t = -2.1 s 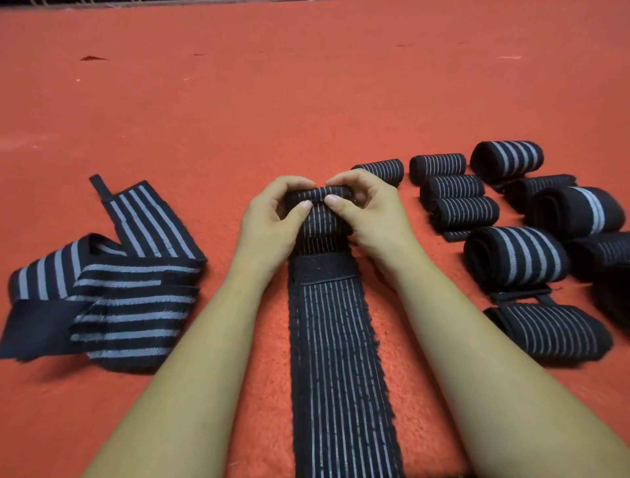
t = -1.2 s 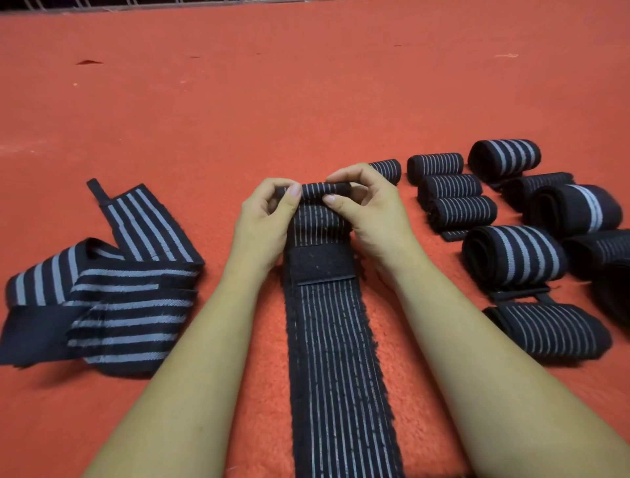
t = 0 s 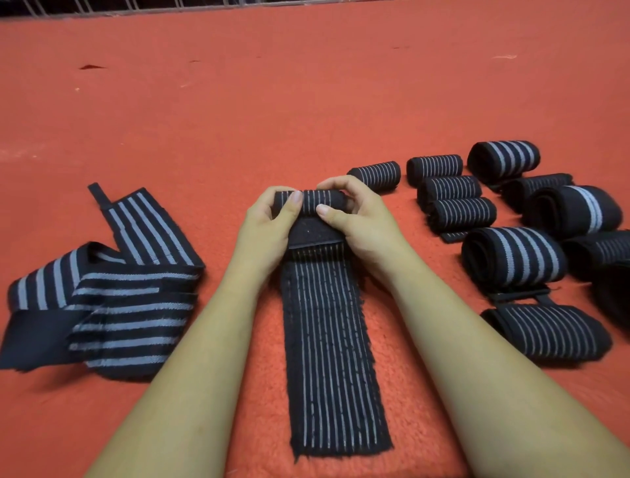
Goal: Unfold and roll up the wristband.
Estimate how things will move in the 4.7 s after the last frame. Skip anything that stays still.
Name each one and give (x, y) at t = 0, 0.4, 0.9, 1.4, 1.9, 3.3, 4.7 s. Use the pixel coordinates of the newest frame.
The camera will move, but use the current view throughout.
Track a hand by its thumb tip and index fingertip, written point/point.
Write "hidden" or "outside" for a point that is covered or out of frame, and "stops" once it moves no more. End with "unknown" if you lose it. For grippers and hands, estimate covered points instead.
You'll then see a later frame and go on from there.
black wristband with thin stripes: (325, 291) (323, 279) (320, 265) (320, 256) (317, 242) (313, 227) (333, 204)
left hand: (301, 192)/(305, 197) (298, 188)/(309, 192) (297, 185)/(303, 181) (307, 205)/(314, 188) (307, 207)/(309, 186) (305, 192)/(309, 199) (328, 224)/(326, 198)
right hand: (316, 206)/(317, 192) (318, 204)/(318, 197) (316, 209)/(316, 196) (321, 191)/(320, 204) (320, 194)/(319, 198) (316, 205)/(319, 192) (334, 194)/(342, 191)

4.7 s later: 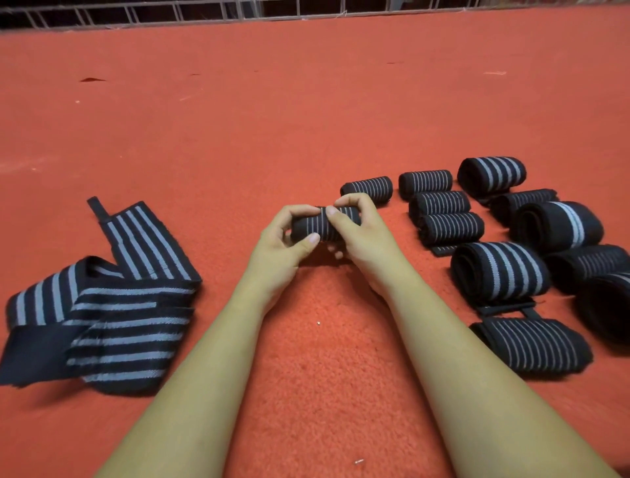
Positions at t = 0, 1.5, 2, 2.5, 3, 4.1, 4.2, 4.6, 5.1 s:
black wristband with thin stripes: (323, 226) (358, 236) stops
black wristband with wide grey stripes: (108, 338) (117, 340) (118, 394) (293, 380) (321, 401) (334, 412) (345, 377) (287, 422) (311, 371)
black wristband with wide grey stripes: (132, 268) (132, 268) (108, 281) outside hidden hidden hidden hidden hidden
left hand: (321, 238)/(320, 214) (125, 318)/(124, 296) (109, 340)/(135, 340) (171, 325)/(195, 274) (240, 356)/(253, 340) (308, 395)/(329, 311) (314, 403)/(337, 342) (277, 288)/(279, 288) (288, 374)/(312, 344)
right hand: (327, 209)/(335, 206) (156, 339)/(183, 305) (187, 348)/(186, 340) (319, 275)/(337, 280) (354, 265)/(378, 272) (346, 184)/(363, 222) (400, 155)/(391, 184) (304, 302)/(308, 269) (372, 152)/(375, 123)

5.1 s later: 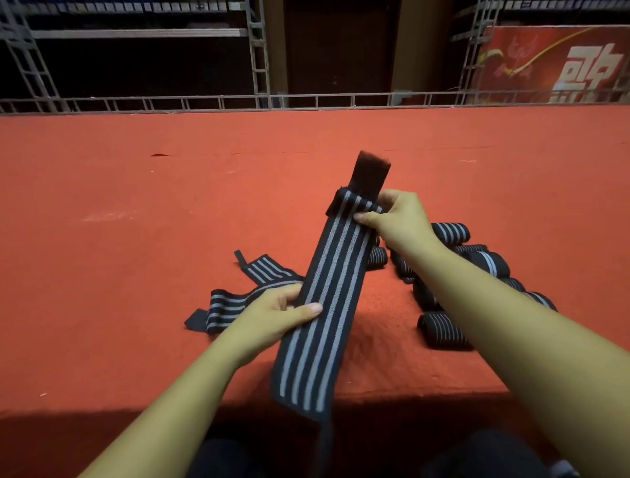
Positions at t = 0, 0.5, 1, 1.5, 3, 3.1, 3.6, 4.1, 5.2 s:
black wristband with wide grey stripes: (330, 296) (326, 323) (321, 315) (323, 326) (300, 334) stops
black wristband with wide grey stripes: (254, 294) (254, 294) (254, 294) (254, 294) (213, 272) (212, 273) (228, 292) (245, 302) (249, 306)
left hand: (319, 307)/(329, 299) (314, 331)/(307, 308) (314, 328)/(308, 312) (314, 327)/(305, 314) (246, 222)/(235, 239) (237, 215)/(232, 234) (230, 255)/(226, 258) (282, 308)/(288, 287) (267, 267)/(275, 263)
right hand: (357, 218)/(359, 206) (325, 246)/(334, 247) (315, 228)/(321, 233) (316, 279)/(315, 271) (250, 292)/(244, 281) (249, 289)/(242, 279) (288, 315)/(279, 310) (299, 300)/(291, 299) (284, 272)/(283, 264)

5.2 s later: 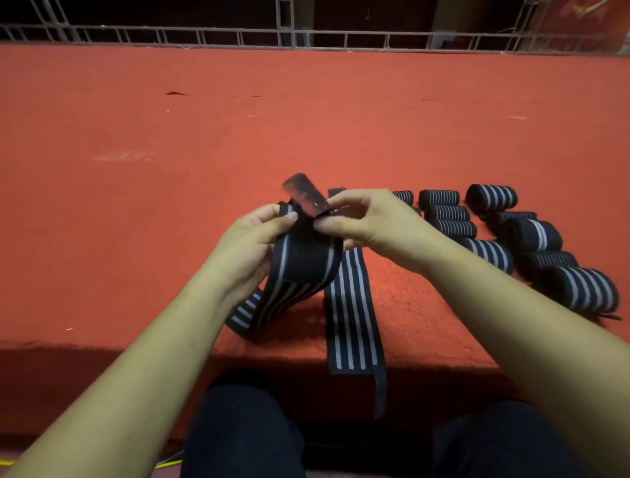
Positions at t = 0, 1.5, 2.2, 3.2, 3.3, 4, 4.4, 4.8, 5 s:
black wristband with wide grey stripes: (350, 291) (350, 291) hidden hidden hidden hidden hidden (368, 336) (369, 336)
black wristband with wide grey stripes: (300, 261) (353, 274) (351, 278) (349, 272) (349, 274) (346, 251) (353, 248) (361, 284) (361, 288)
left hand: (299, 218)/(308, 214) (335, 315)/(324, 322) (347, 325)/(326, 299) (350, 301)/(354, 277) (349, 301)/(354, 277) (349, 297)/(355, 275) (335, 282)/(342, 278) (330, 235)/(351, 240) (343, 249)/(356, 250)
right hand: (319, 224)/(316, 215) (356, 201)/(359, 194) (353, 213)/(355, 205) (348, 193)/(350, 195) (346, 196)/(350, 202) (341, 151)/(345, 154) (366, 152)/(364, 150) (369, 250)/(365, 242) (373, 247)/(367, 255)

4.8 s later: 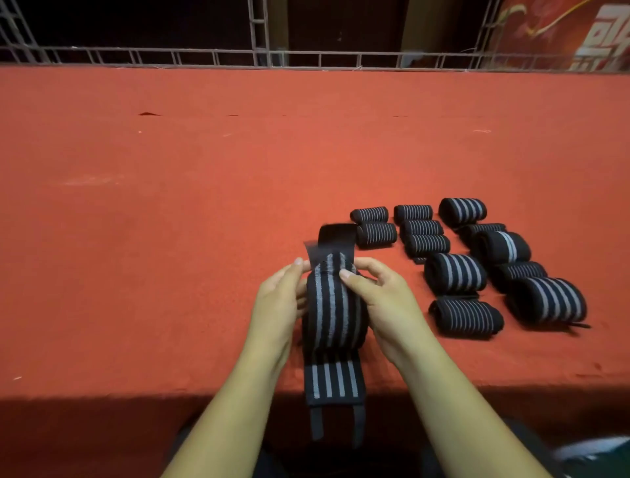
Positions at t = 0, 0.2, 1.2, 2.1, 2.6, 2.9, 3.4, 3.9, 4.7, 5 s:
black wristband with wide grey stripes: (334, 379) (334, 379) (331, 333) (340, 318) (340, 316) (343, 306) (339, 306) (338, 293) (337, 288) (345, 284)
black wristband with wide grey stripes: (335, 310) (335, 315) (328, 314) (343, 303) (340, 306) (346, 291) (340, 296) (339, 286) (337, 283) (345, 284)
left hand: (300, 261)/(322, 265) (315, 275)/(328, 275) (310, 239)/(321, 262) (337, 272)/(343, 241) (343, 274)/(343, 258) (349, 281)/(353, 261) (337, 264)/(339, 258) (329, 269)/(333, 234) (332, 280)/(316, 226) (339, 278)/(327, 227)
right hand: (341, 274)/(337, 265) (344, 272)/(339, 280) (324, 278)/(338, 280) (354, 261)/(342, 240) (352, 275)/(350, 262) (358, 268)/(353, 234) (350, 283)/(336, 261) (347, 277)/(355, 229) (348, 256)/(352, 225) (352, 269)/(361, 227)

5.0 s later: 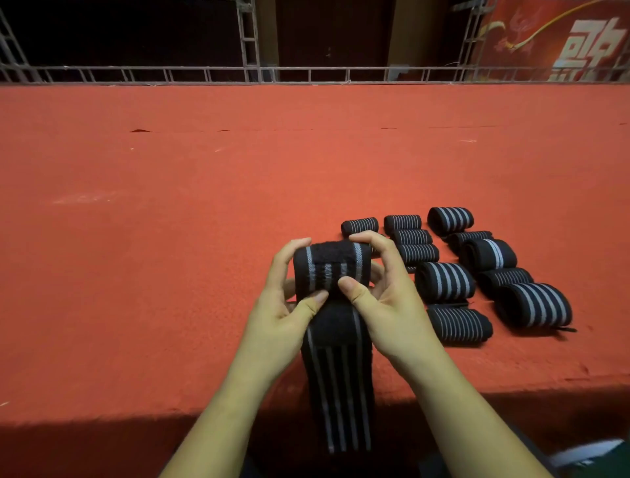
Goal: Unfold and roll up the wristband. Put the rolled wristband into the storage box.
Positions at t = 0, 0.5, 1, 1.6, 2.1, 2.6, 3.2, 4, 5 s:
black wristband with wide grey stripes: (334, 296) (334, 300) (331, 294) (329, 295) (332, 301) (331, 305) (347, 307) (387, 327) outside
black wristband with wide grey stripes: (334, 296) (334, 300) (331, 294) (329, 295) (332, 301) (331, 305) (347, 307) (387, 327) outside
rolled black wristband with thin stripes: (459, 325) (459, 325) (459, 325) (459, 325) (459, 325) (459, 325) (459, 325) (474, 345) outside
left hand: (328, 291)/(315, 241) (327, 287)/(324, 284) (319, 297)/(314, 250) (321, 297)/(309, 273) (319, 309)/(314, 259) (315, 305)/(307, 301) (348, 314)/(335, 288) (390, 331)/(374, 310) outside
right hand: (341, 281)/(348, 240) (346, 260)/(353, 271) (335, 295)/(341, 248) (343, 270)/(340, 249) (339, 306)/(343, 258) (338, 291)/(336, 269) (349, 317)/(362, 280) (445, 351)/(449, 322) outside

